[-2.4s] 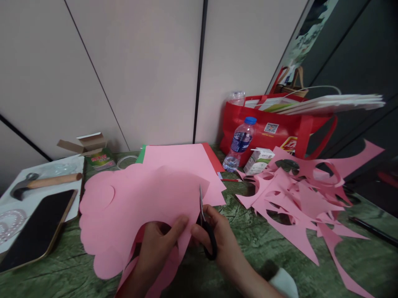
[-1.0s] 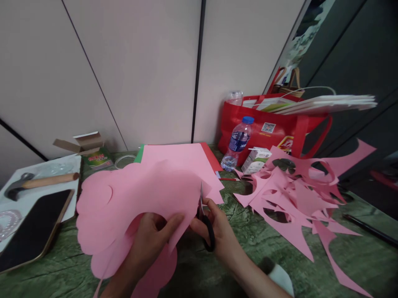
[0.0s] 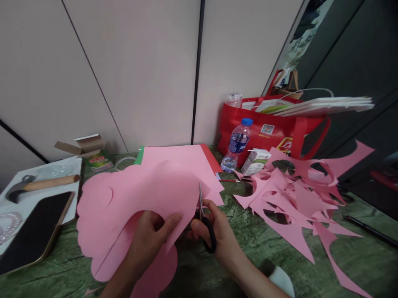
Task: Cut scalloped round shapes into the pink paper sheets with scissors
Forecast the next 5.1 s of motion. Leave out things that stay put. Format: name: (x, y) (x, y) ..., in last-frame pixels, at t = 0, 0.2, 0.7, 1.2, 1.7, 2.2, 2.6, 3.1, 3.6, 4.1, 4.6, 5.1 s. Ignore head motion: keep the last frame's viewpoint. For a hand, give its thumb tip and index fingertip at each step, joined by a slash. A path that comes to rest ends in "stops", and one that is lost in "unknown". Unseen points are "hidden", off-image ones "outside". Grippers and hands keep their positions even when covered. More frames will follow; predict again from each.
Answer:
left hand: (182, 216)/(163, 237) (180, 214)/(162, 232) (175, 211)/(160, 222) (173, 209)/(155, 223) (169, 205)/(151, 221) (169, 206)/(151, 217) (169, 206)/(150, 220) (168, 207)/(151, 219) (167, 207)/(151, 217) (166, 206)/(147, 217) (165, 206)/(146, 213) (148, 195)/(156, 186)
right hand: (186, 221)/(194, 209) (188, 221)/(194, 210) (188, 220)/(194, 209) (187, 221)/(193, 207) (186, 224)/(193, 210) (186, 226)/(194, 201) (186, 226)/(194, 202) (186, 223)/(194, 202) (184, 223)/(193, 203) (184, 225)/(192, 206) (183, 226)/(192, 205) (185, 221)/(190, 209)

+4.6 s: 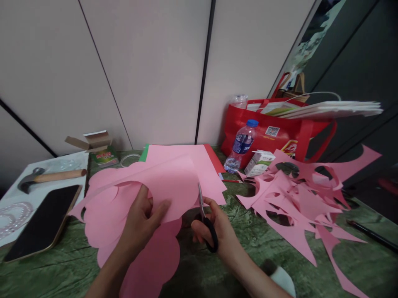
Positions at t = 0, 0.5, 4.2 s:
black-handled scissors: (206, 220) (207, 218) (204, 228)
left hand: (170, 200)/(152, 207) (155, 189)/(161, 182) unknown
right hand: (188, 221)/(195, 202) (190, 216)/(193, 206) (187, 234)/(195, 219)

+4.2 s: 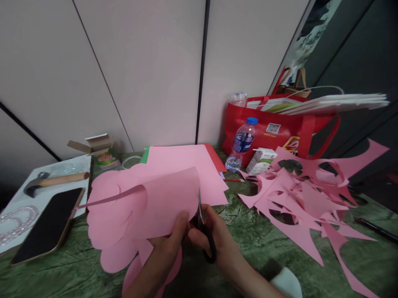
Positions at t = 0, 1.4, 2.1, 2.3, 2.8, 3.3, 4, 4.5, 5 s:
black-handled scissors: (204, 228) (203, 227) (199, 231) (199, 231) (202, 228) (202, 228) (202, 228) (201, 230) (198, 234)
right hand: (187, 235)/(195, 219) (183, 232)/(193, 220) (182, 235)/(189, 223) (181, 237)/(189, 223) (183, 241)/(194, 212) (184, 238)/(194, 214) (181, 234)/(192, 215) (180, 235)/(191, 218) (177, 245)/(188, 217)

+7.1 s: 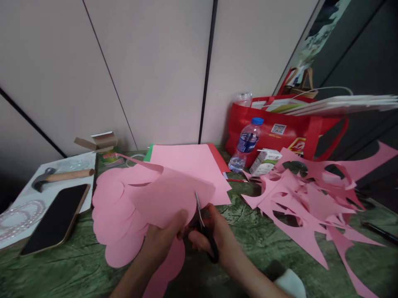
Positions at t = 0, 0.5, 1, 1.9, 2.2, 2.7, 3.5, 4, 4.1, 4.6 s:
pink paper sheet with curved cutouts: (173, 195) (174, 194) (174, 192) (180, 195) (179, 195) (180, 194) (182, 193) stops
left hand: (186, 210)/(179, 231) (185, 210)/(174, 234) (186, 205)/(179, 226) (188, 210)/(180, 224) (188, 210)/(181, 226) (188, 210)/(180, 228) (186, 210)/(176, 225) stops
right hand: (184, 237)/(193, 213) (183, 234)/(193, 217) (185, 232)/(190, 217) (185, 246)/(197, 236) (185, 241)/(195, 232) (183, 235)/(197, 235) (188, 232)/(189, 229) (188, 232)/(194, 233) (188, 232)/(194, 234) (189, 231)/(191, 228)

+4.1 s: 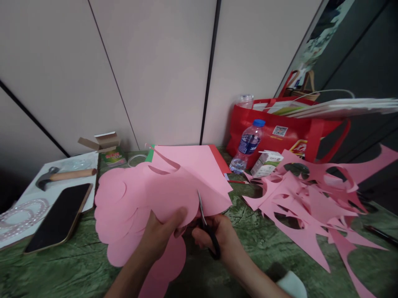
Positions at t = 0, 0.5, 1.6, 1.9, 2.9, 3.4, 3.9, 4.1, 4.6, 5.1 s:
pink paper sheet with curved cutouts: (184, 192) (185, 191) (187, 189) (189, 191) (195, 191) (196, 190) (195, 189) (195, 189) stops
left hand: (187, 208)/(178, 223) (185, 207)/(176, 223) (182, 201)/(176, 199) (185, 201)/(179, 197) (186, 202)/(181, 216) (186, 202)/(180, 217) (187, 203)/(182, 216) (186, 203)/(181, 216) (184, 201)/(177, 218) (182, 201)/(176, 217)
right hand: (190, 232)/(196, 234) (191, 231)/(193, 228) (188, 232)/(190, 228) (188, 234)/(194, 229) (190, 227)/(191, 224) stops

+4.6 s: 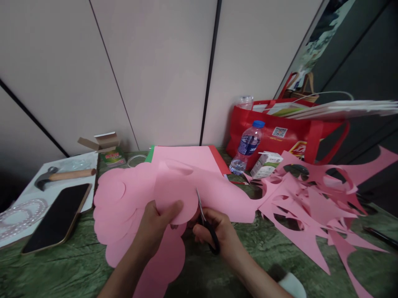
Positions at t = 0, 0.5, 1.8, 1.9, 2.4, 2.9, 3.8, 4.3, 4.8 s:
pink paper sheet with curved cutouts: (193, 189) (192, 188) (198, 183) (198, 183) (200, 183) (200, 183) (198, 184) stops

